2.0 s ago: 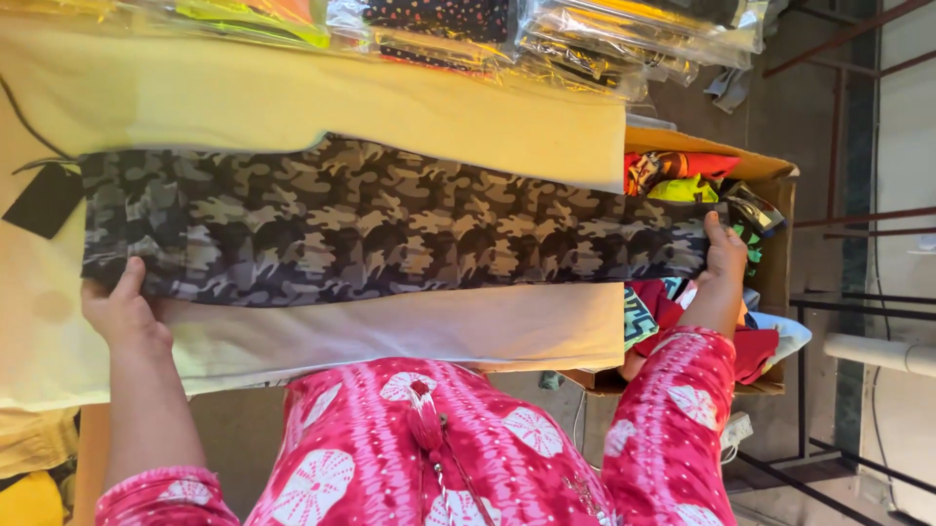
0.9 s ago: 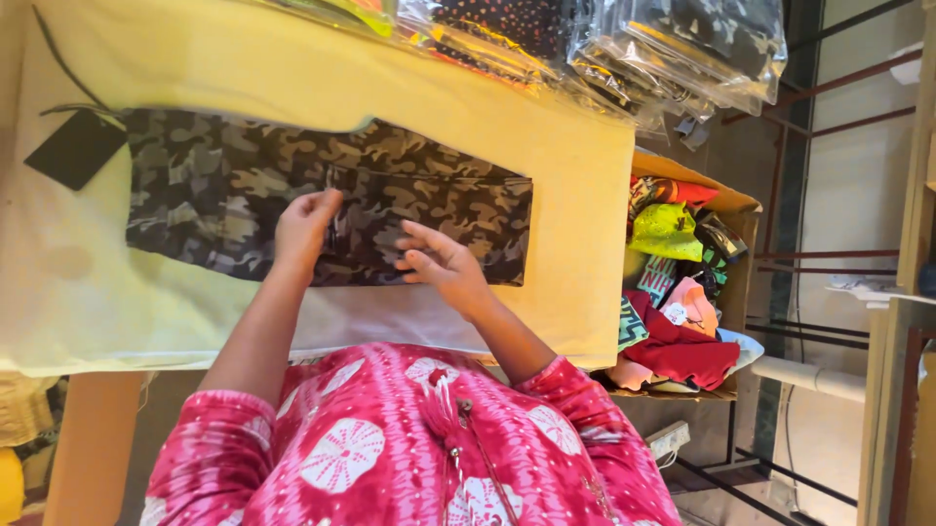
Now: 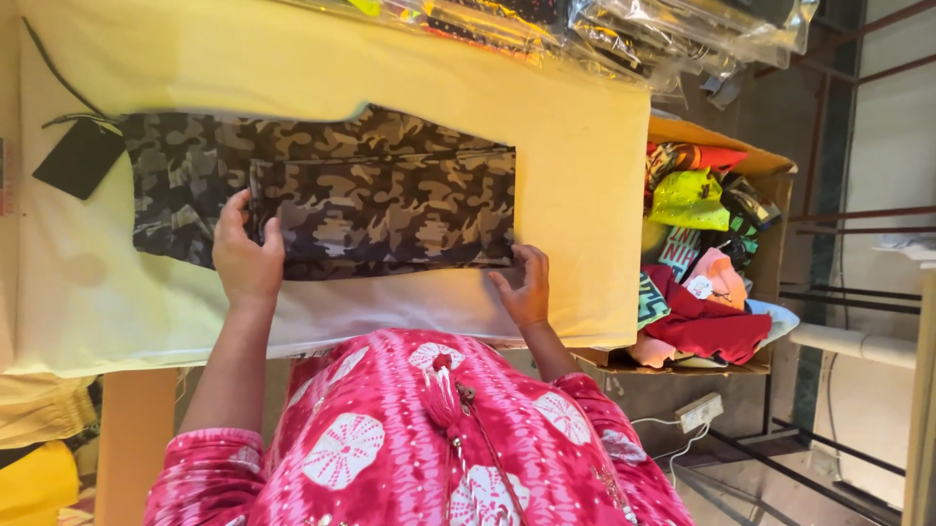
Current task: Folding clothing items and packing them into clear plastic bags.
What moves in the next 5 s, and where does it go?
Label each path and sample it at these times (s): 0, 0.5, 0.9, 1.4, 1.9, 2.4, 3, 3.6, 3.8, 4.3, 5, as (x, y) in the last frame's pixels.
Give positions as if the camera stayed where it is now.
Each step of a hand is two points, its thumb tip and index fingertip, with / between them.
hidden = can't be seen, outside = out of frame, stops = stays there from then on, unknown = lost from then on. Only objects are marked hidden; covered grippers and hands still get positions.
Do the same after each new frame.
camouflage pants: (325, 196) (337, 198) (333, 201) (326, 200) (323, 200) (317, 199) (328, 181) (353, 185) (355, 208) (372, 218) (368, 214)
left hand: (274, 221)/(246, 193) (305, 235)/(296, 216) (470, 283)/(474, 276) (483, 273)/(477, 273) (489, 264)/(485, 261) (482, 280)/(485, 275) (360, 256)/(332, 209) (326, 243)/(293, 197) (300, 220)/(282, 186) (204, 153)/(220, 133) (375, 157)/(384, 112)
right hand: (495, 270)/(516, 247) (519, 261)/(509, 252) (519, 166)/(516, 158) (504, 160)/(504, 150) (506, 165)/(502, 157) (508, 153)/(504, 144) (465, 221)/(476, 178) (476, 218)/(494, 182) (493, 189)/(502, 160) (521, 182)/(512, 149) (522, 181)/(511, 157)

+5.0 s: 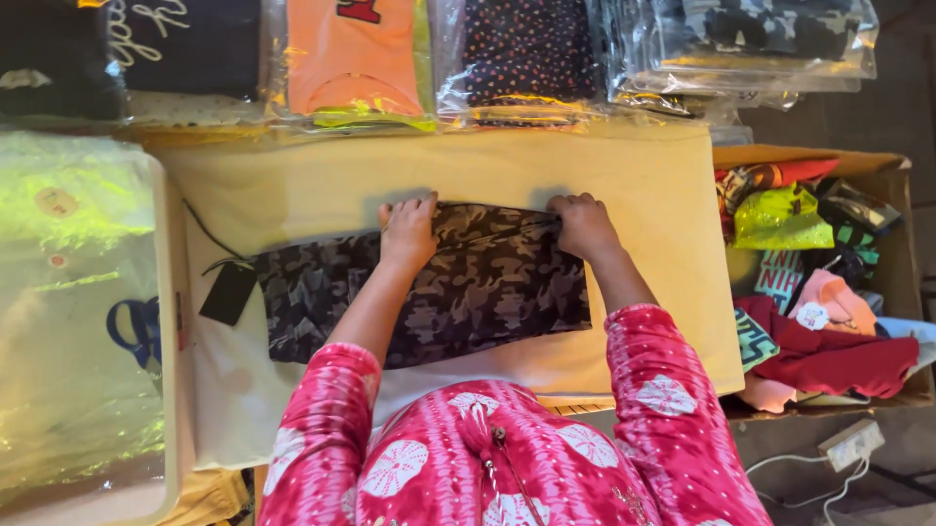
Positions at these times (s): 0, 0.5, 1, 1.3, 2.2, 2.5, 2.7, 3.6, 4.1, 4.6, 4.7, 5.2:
camouflage pants: (431, 285) (441, 297) (441, 294) (438, 293) (366, 295) (378, 295) (382, 292) (373, 303) (374, 300) (418, 284) (442, 272) (488, 249)
left hand: (430, 233)/(431, 195) (438, 269)/(450, 262) (465, 309)/(462, 266) (470, 311)/(459, 263) (320, 261)/(328, 245) (327, 266)/(326, 240) (323, 262)/(321, 241) (319, 244)/(306, 250) (327, 250)/(312, 230) (363, 276)/(346, 254) (383, 281)/(369, 262) (444, 295)/(411, 277)
right hand: (566, 226)/(552, 207) (579, 255)/(569, 248) (568, 233)/(596, 232) (576, 224)/(595, 214) (444, 219)/(436, 215) (432, 242)/(434, 230) (436, 231)/(445, 231) (435, 234)/(441, 233) (451, 272)/(473, 253) (487, 268)/(477, 251) (509, 254)/(499, 236) (529, 215)/(538, 203)

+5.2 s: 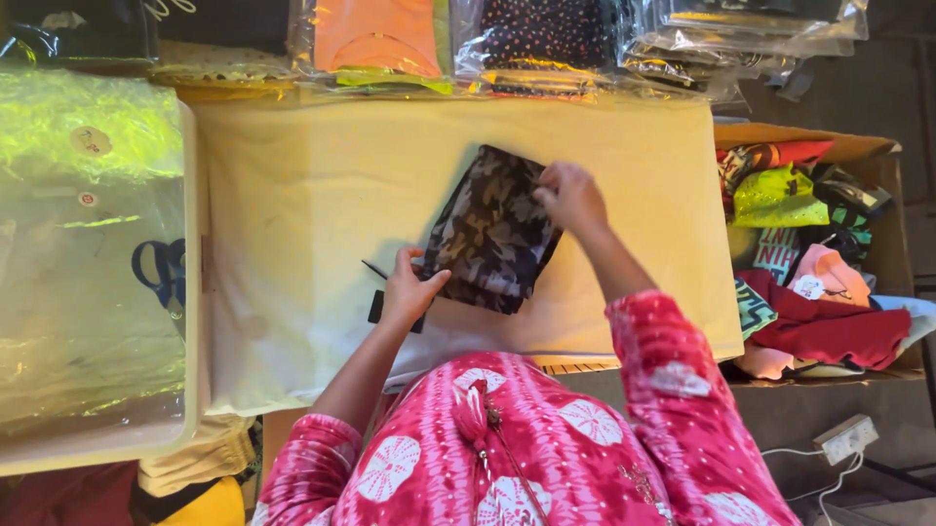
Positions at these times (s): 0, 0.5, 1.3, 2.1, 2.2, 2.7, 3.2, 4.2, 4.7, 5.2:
left hand: (446, 272)/(414, 253) (444, 257)/(416, 247) (521, 317)/(513, 291) (510, 295)/(510, 292) (515, 301)/(515, 298) (509, 296)/(502, 296) (445, 277)/(412, 255) (448, 282)/(416, 257) (449, 268)/(422, 264) (428, 327)/(387, 285)
right hand: (534, 197)/(544, 186) (499, 292)/(486, 273) (578, 206)/(573, 178) (575, 196)/(568, 190) (576, 196)/(571, 191) (571, 193)/(578, 186) (565, 203)/(567, 192) (567, 202)/(564, 192) (525, 253)/(531, 254) (542, 257)/(543, 254)

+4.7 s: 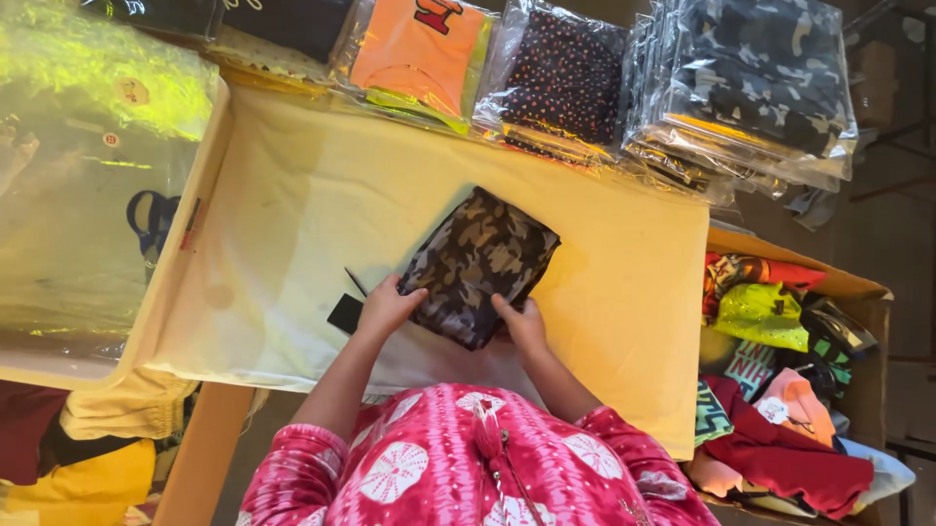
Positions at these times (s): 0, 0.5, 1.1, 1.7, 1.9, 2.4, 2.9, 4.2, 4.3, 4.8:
camouflage pants: (478, 267) (493, 265) (492, 264) (495, 268) (499, 268) (521, 264) (536, 275) (565, 290) stops
flat clear plastic bag: hidden hidden hidden hidden hidden hidden hidden (1, 206) (10, 217) (82, 257)
large crumpled translucent plastic bag: (22, 168) (22, 168) (22, 168) (22, 168) (22, 168) (22, 168) (22, 168) outside outside outside
left hand: (427, 290)/(404, 281) (393, 341)/(364, 291) (395, 304)/(400, 290) (467, 302)/(426, 261) (458, 302)/(438, 266) (507, 345)/(501, 298) (454, 338)/(464, 315) (70, 277)/(78, 282) (75, 282)/(76, 285) (120, 280)/(113, 275)
right hand: (504, 294)/(511, 296) (520, 302)/(523, 300) (519, 306)/(540, 298) (512, 310)/(529, 303) (512, 310)/(524, 307) (508, 299)/(501, 303) (528, 315)/(550, 296) (562, 339)/(573, 299) stops

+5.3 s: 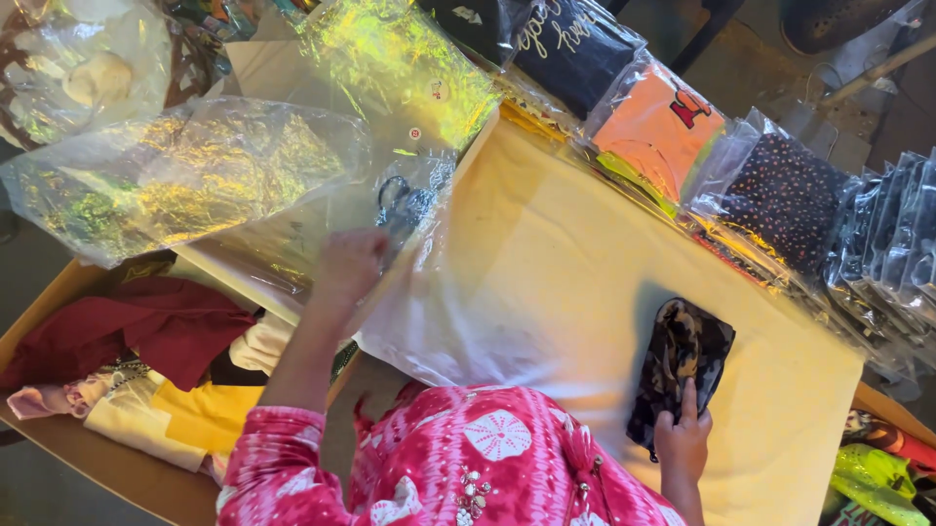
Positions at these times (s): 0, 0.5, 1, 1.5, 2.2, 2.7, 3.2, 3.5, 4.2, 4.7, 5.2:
camouflage pants: (680, 373) (680, 372) (680, 376) (685, 378) (684, 381) (670, 370) (676, 358) (675, 364) (673, 356) (666, 359) (683, 377)
flat clear plastic bag: (383, 241) (354, 219) (284, 139) (273, 115) (237, 81) (529, 202) (556, 285) (622, 303) (497, 223) (509, 220) (527, 243)
large crumpled translucent plastic bag: (183, 175) (167, 183) (158, 213) (236, 213) stops
left hand: (381, 250)/(382, 248) (333, 197)/(342, 188) (338, 185)/(288, 122) (312, 121)/(295, 104) outside (564, 276)/(576, 256) (581, 344)/(585, 333) (629, 320)/(625, 322) (454, 210)/(428, 196) (536, 334)/(544, 282) (553, 331)/(587, 307)
right hand: (667, 415)/(693, 381) (666, 416)/(693, 383) (664, 420)/(692, 388) (667, 423)/(696, 393) (667, 423)/(696, 394) (645, 399)/(682, 378) (652, 389)/(680, 365) (650, 389)/(677, 366) (652, 390)/(679, 367) (653, 392)/(672, 371) (673, 402)/(695, 381)

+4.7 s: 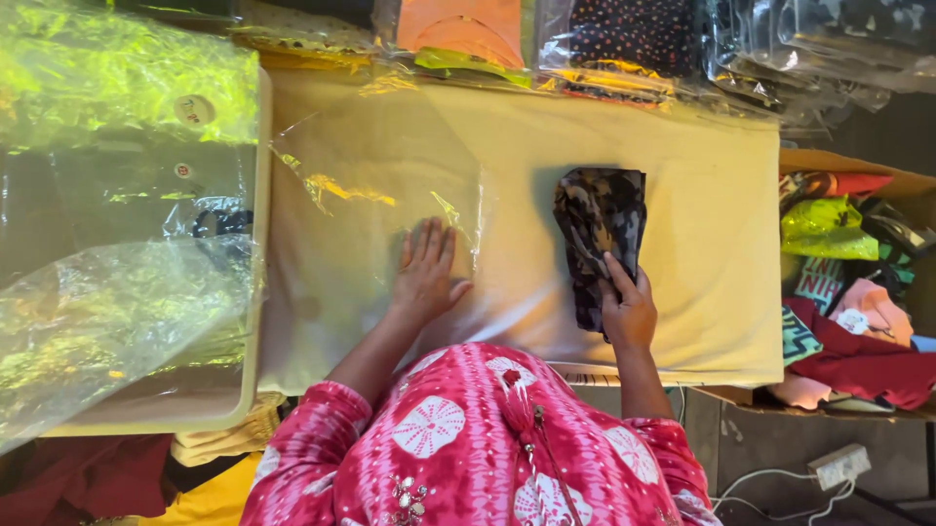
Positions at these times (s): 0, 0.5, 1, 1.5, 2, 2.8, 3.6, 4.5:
camouflage pants: (601, 244) (618, 261) (570, 240) (499, 288) (565, 272) (538, 297) (511, 309) (544, 277)
flat clear plastic bag: (380, 183) (413, 196) (418, 195) (404, 186) (426, 193) (434, 196) (456, 189) (433, 182)
left hand: (469, 282)/(450, 228) (484, 271)/(505, 231) (483, 266)/(498, 246) (451, 241)/(454, 237) (482, 272)/(491, 254) (493, 236)/(487, 236) (524, 241)/(523, 230) (515, 241)/(514, 227)
right hand: (602, 282)/(611, 254) (619, 289)/(630, 262) (591, 306)/(586, 278) (570, 341)/(537, 323) (627, 340)/(609, 315) (597, 376)/(566, 347) (565, 366)/(543, 351) (565, 314)/(565, 286)

